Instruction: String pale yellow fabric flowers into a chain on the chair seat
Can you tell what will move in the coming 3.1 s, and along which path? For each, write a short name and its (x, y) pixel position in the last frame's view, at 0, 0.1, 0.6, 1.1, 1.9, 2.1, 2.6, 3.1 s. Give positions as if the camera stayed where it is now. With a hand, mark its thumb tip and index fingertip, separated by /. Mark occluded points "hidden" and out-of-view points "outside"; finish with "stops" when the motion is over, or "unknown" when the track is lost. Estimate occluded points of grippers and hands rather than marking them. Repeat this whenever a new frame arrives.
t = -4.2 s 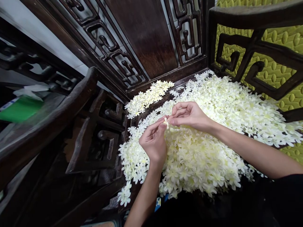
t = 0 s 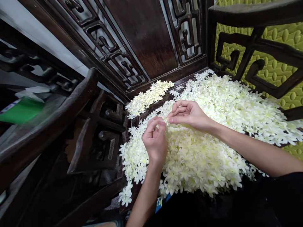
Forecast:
left hand: (162, 120)/(164, 121) (163, 121)/(164, 125) (164, 123)/(164, 127) (158, 122)/(160, 119) (155, 122)/(160, 124) (157, 123)/(161, 121) (160, 123)/(161, 121) (160, 123)/(162, 121)
right hand: (171, 123)/(173, 113) (171, 126)/(172, 114) (171, 126)/(174, 114) (171, 124)/(176, 112) (175, 115)/(176, 111) (170, 127)/(166, 120) (170, 126)/(165, 121) (170, 127)/(168, 119)

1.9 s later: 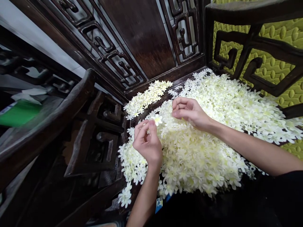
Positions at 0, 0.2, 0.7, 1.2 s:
right hand: (173, 115)/(174, 111) (168, 127)/(164, 120) (167, 127)/(163, 122) (168, 127)/(166, 119)

